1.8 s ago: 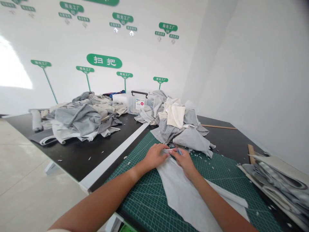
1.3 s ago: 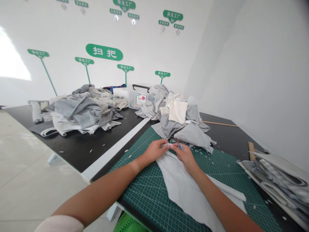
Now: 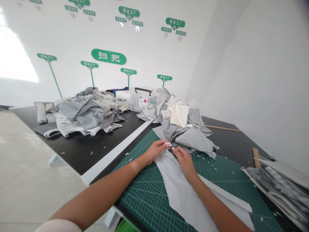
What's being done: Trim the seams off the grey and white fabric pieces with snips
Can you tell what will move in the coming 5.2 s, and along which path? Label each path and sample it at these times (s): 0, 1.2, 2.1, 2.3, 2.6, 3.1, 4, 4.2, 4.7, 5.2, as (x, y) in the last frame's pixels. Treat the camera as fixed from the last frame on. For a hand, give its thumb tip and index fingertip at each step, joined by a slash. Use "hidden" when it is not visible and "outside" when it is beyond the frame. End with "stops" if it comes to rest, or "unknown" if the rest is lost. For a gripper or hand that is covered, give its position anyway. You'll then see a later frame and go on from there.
light grey fabric piece: (189, 191) (190, 192) (190, 193) (190, 193) (189, 193) (189, 193) (178, 197) (181, 197) stops
blue-handled thread snips: (174, 149) (173, 148) (172, 149) (172, 149) (172, 149) (175, 146) (219, 170) (217, 172) (225, 171) (225, 171)
left hand: (170, 145)/(171, 148) (170, 147)/(171, 150) (170, 148)/(170, 152) (171, 148)/(171, 152) (171, 150)/(171, 153) (168, 147)/(168, 148) (173, 155)/(173, 157) (191, 176)/(189, 168) (193, 171)/(192, 171) (197, 174)/(196, 174)
right hand: (174, 148)/(174, 155) (173, 149)/(173, 156) (173, 150)/(174, 158) (173, 151)/(172, 157) (172, 151)/(171, 157) (177, 148)/(179, 157) (211, 173)/(218, 177) (214, 180)/(214, 175) (214, 173)/(222, 178) (215, 174)/(221, 176)

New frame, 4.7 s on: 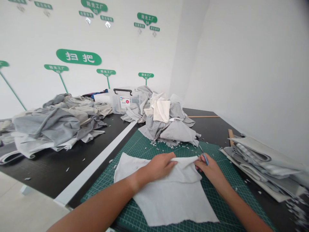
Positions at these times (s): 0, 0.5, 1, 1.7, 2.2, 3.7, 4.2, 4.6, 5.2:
blue-handled thread snips: (204, 156) (204, 156) (199, 162) (196, 165) (195, 168) (194, 169) (194, 168) stops
left hand: (176, 162)/(175, 163) (179, 165)/(179, 165) (181, 167)/(180, 167) (181, 168)/(179, 167) (182, 169)/(183, 168) (185, 167)/(181, 166) (182, 162)/(180, 162) (182, 164)/(182, 163) (181, 161)/(181, 162)
right hand: (196, 160)/(203, 162) (195, 161)/(201, 161) (191, 164)/(197, 166) (187, 165)/(193, 169) (187, 165)/(193, 171) (188, 166)/(191, 173) (187, 165)/(190, 171) (188, 164)/(192, 172) (188, 163)/(193, 171)

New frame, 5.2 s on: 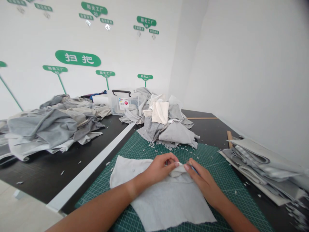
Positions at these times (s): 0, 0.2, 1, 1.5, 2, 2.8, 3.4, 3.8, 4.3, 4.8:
blue-handled thread snips: (192, 168) (191, 168) (189, 166) (186, 169) stops
right hand: (187, 165)/(192, 174) (188, 165)/(192, 175) (185, 167)/(188, 173) (184, 169)/(187, 177) stops

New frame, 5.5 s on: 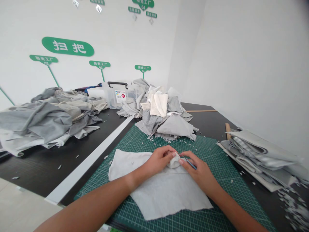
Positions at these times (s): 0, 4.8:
light grey fabric piece: (162, 185) (182, 109)
blue-handled thread snips: (188, 162) outside
left hand: (177, 153)/(178, 156) (108, 77)/(121, 91)
right hand: (181, 160)/(181, 157) (285, 63)/(285, 78)

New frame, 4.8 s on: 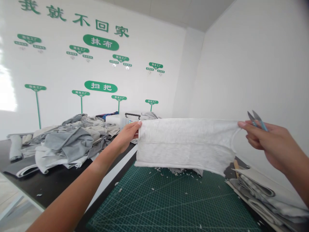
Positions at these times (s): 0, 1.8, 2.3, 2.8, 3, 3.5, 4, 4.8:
light grey fabric piece: (186, 144) (173, 173) (30, 131) (80, 135) (83, 135) stops
blue-handled thread snips: (259, 122) (217, 148) (208, 163) (201, 176) (196, 174) (200, 186) (202, 190) (201, 190)
grey fabric piece: hidden hidden hidden hidden hidden (188, 158) (189, 158) (194, 153)
left hand: (143, 122)/(146, 129) (166, 162)/(169, 166) (74, 147)/(30, 146) (99, 143)/(94, 138) (128, 150)/(127, 146) (187, 167)/(190, 154) (186, 156)/(187, 152) (190, 151)/(190, 148)
right hand: (240, 124)/(245, 131) (208, 151)/(224, 166) unknown

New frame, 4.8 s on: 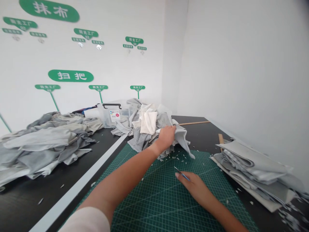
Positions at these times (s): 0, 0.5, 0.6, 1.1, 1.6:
grey fabric piece: (178, 137) (175, 143) (175, 143) (175, 142) (172, 134)
left hand: (173, 135)/(173, 132) (165, 140)/(168, 135) (165, 139)/(167, 136) (164, 139)/(167, 134) (159, 132)/(162, 126)

